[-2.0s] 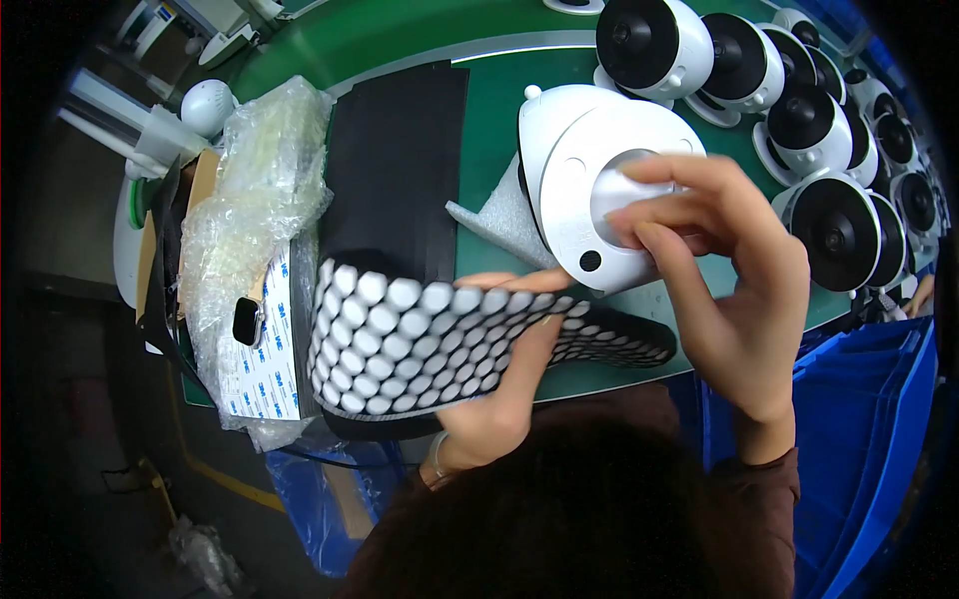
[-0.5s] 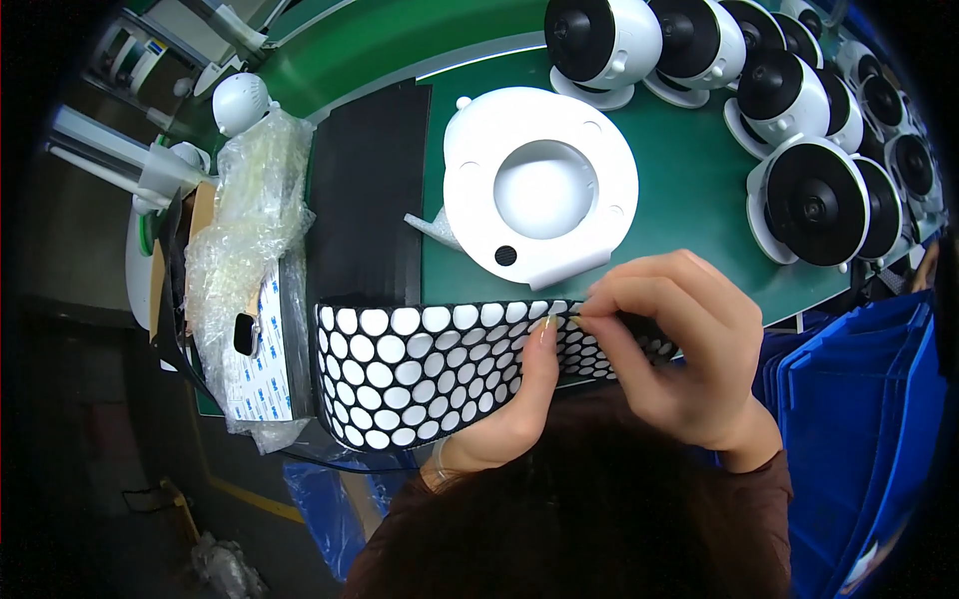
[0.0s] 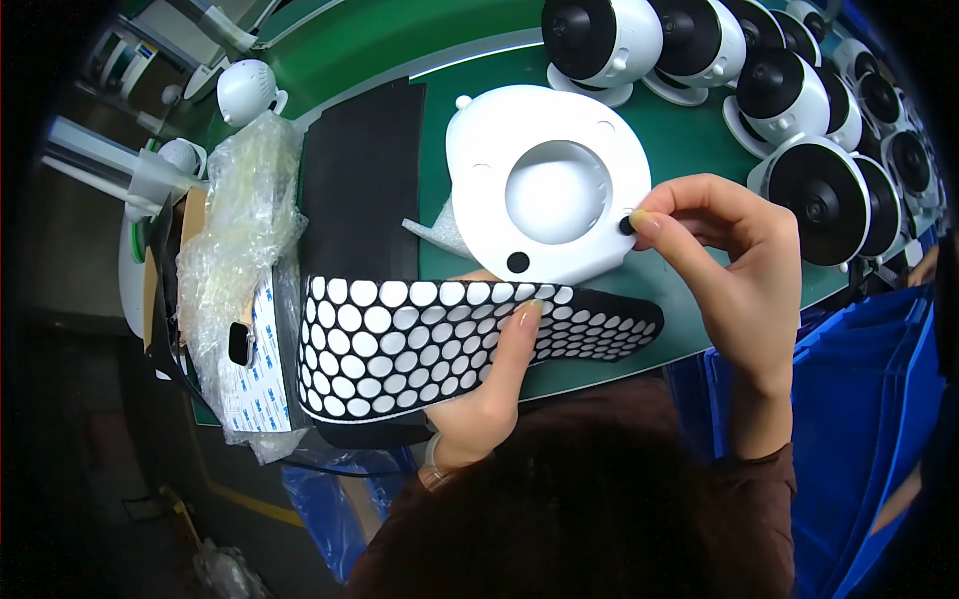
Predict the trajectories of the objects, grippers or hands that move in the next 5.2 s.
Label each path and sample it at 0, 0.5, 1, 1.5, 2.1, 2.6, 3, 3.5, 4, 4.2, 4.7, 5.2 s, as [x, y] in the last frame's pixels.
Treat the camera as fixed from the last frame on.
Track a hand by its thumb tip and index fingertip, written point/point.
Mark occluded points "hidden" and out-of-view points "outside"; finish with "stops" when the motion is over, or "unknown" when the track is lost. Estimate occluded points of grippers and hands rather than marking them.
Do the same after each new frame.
sheet of round adhesive pads: [447, 341] [437, 335] [425, 354] [409, 386] [420, 370] [386, 357] [394, 309] [388, 307] [358, 370] [381, 358] [391, 391] [402, 388]
left hand: [531, 315]/[482, 280] [534, 318]/[480, 278] [506, 320]/[470, 286] [530, 362]/[506, 325] [525, 337]/[489, 314] [488, 316]/[407, 275] [511, 300]/[483, 252] [506, 296]/[475, 252] [445, 336]/[355, 286] [448, 334]/[317, 295] [508, 347]/[409, 301] [494, 332]/[418, 301]
right hand: [647, 220]/[644, 212] [646, 213]/[649, 206] [648, 209]/[649, 169] [588, 341]/[582, 323] [585, 314]/[588, 307] [606, 263]/[618, 245] [531, 170]/[540, 158] [519, 175]/[530, 163] [571, 220]/[555, 158] [550, 329]/[536, 308] [576, 316]/[570, 301] [588, 308]/[585, 299]

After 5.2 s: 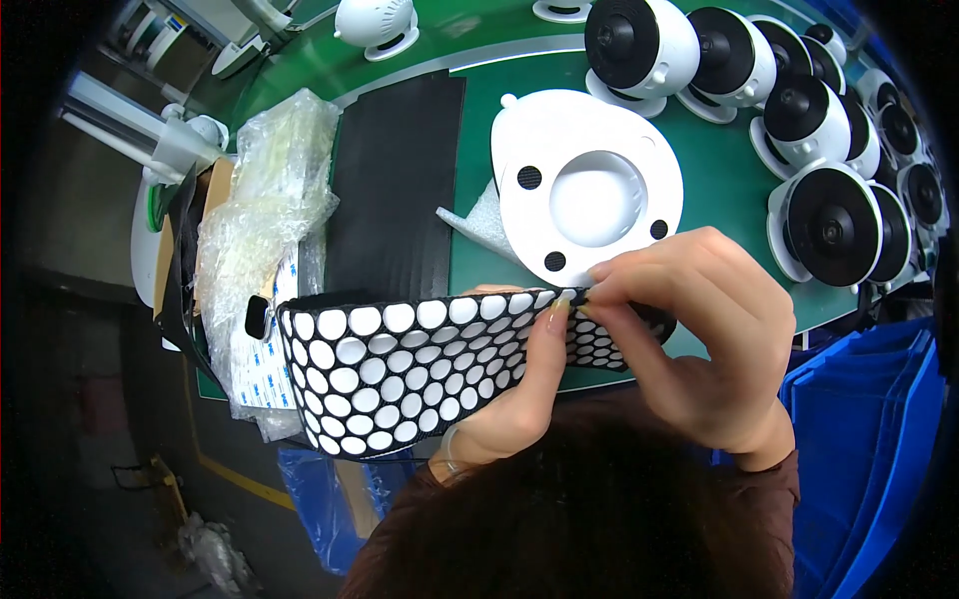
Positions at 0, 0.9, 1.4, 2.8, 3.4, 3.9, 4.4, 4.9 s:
white round desk fan with black front: hidden [231, 86] [231, 86] [231, 86] [272, 59] [386, 15] [556, 194] [556, 194]
sheet of round adhesive pads: [442, 362] [451, 313] [448, 316] [363, 369] [345, 370] [344, 360] [441, 305] [412, 356]
left hand: [537, 314]/[467, 278] [557, 290]/[515, 237] [554, 297]/[493, 238] [466, 354]/[453, 340] [462, 353]/[458, 345] [441, 339]/[388, 265] [530, 302]/[481, 220] [514, 362]/[481, 312]
right hand: [626, 298]/[628, 287] [669, 144]/[669, 145] [664, 151]/[670, 152] [478, 45]/[472, 48] [286, 100]/[267, 49] outside/[451, 6] [618, 81]/[628, 89] [575, 326]/[575, 312]

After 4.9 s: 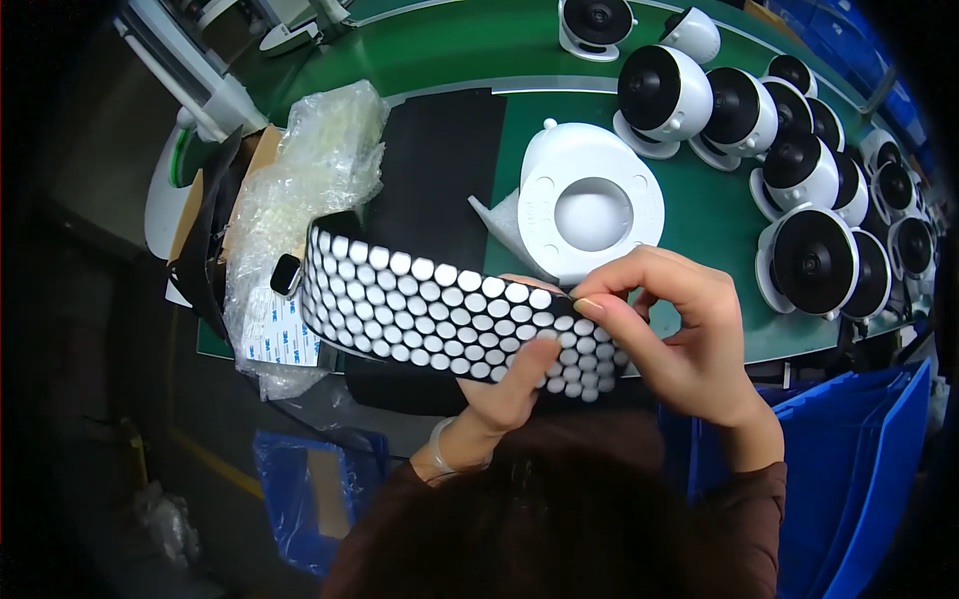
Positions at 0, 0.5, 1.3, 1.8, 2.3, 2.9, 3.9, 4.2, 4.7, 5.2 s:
sheet of round adhesive pads: [450, 317] [440, 325] [433, 308] [420, 299] [419, 306] [434, 341] [446, 317] [442, 317] [421, 332] [420, 349]
left hand: [540, 334]/[517, 287] [557, 317]/[528, 268] [540, 300]/[524, 257] [552, 307]/[530, 264] [549, 313]/[525, 268] [500, 337]/[355, 281] [559, 301]/[521, 237] [571, 318]/[472, 232] [520, 333]/[444, 257] [508, 338]/[368, 288]
right hand: [596, 305]/[599, 292] [600, 295]/[600, 279] [611, 261]/[611, 249] [597, 253]/[601, 248] [606, 242]/[602, 237] [605, 322]/[603, 299] [663, 255]/[670, 248] [666, 254]/[671, 249] [691, 244]/[715, 199] [611, 322]/[616, 298]

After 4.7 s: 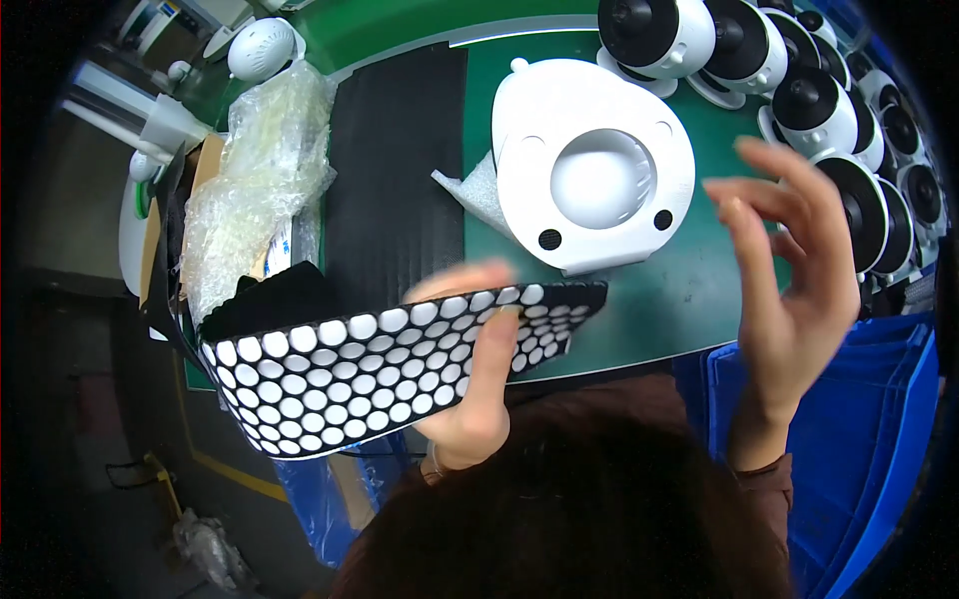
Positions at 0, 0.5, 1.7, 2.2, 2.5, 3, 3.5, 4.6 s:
sheet of round adhesive pads: [387, 368] [392, 384] [397, 340] [409, 311] [406, 309] [389, 347] [389, 355] [381, 333]
small black rubber pad: hidden hidden [689, 150] [664, 142] stops
left hand: [511, 344]/[397, 268] [498, 349]/[318, 320] [515, 295]/[384, 257] [548, 290]/[355, 237] [541, 292]/[349, 236] [507, 324]/[336, 270] [532, 338]/[402, 271] [518, 303]/[330, 260]
right hand: [720, 209]/[746, 150] [625, 320]/[633, 297] [715, 159]/[721, 147] [686, 139]/[689, 137] [683, 135]/[695, 137] [631, 303]/[627, 278] [626, 301]/[626, 279] [615, 293]/[623, 268]

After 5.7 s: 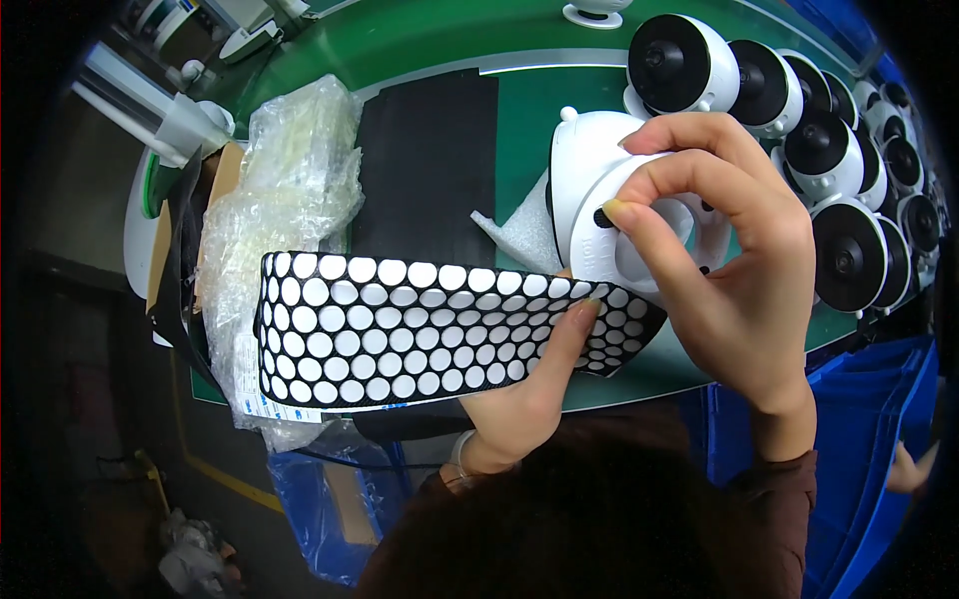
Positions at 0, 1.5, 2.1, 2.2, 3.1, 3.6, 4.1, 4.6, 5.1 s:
sheet of round adhesive pads: [437, 329] [379, 363] [532, 350] [552, 345] [555, 334] [580, 344] [578, 339] [581, 326] [612, 330]
left hand: [587, 322]/[516, 257] [486, 335]/[464, 313] [476, 394]/[514, 380] [454, 372]/[480, 362] [709, 349]/[730, 326] [744, 360]/[758, 346] [741, 357]/[743, 348] [731, 319]/[726, 310] [647, 318]/[640, 217]
right hand: [640, 212]/[652, 202] [518, 33]/[503, 34] [707, 373]/[693, 344] [712, 373]/[699, 344] [781, 381]/[802, 330] [796, 367]/[811, 339] [786, 362]/[805, 352] [799, 343]/[814, 336] [795, 197]/[788, 189]

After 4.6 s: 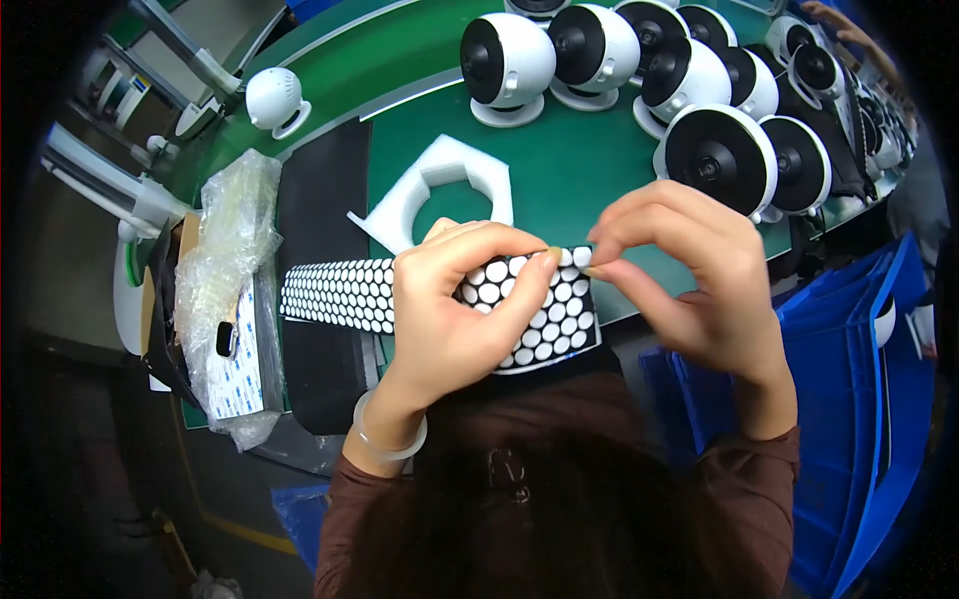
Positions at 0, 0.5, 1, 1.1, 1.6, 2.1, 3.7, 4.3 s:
white round desk fan with black front: [276, 100] [276, 100] [276, 100] [276, 100] [331, 44] outside [442, 159] [459, 160]
sheet of round adhesive pads: [390, 297] [433, 298] [395, 293] [404, 288] [438, 310] [450, 327] [442, 305] [423, 291]
left hand: [536, 262]/[531, 255] [465, 282]/[424, 202] [334, 118]/[296, 91] [334, 104]/[290, 84] [347, 90]/[330, 29] outside [428, 186]/[433, 85] [383, 206]/[376, 116]
right hand: [626, 265]/[629, 250] [587, 127]/[586, 124] [529, 318]/[528, 310] [535, 313]/[535, 304] [590, 344]/[582, 328] [613, 353]/[605, 341] [569, 305]/[568, 296] [585, 277]/[584, 265]

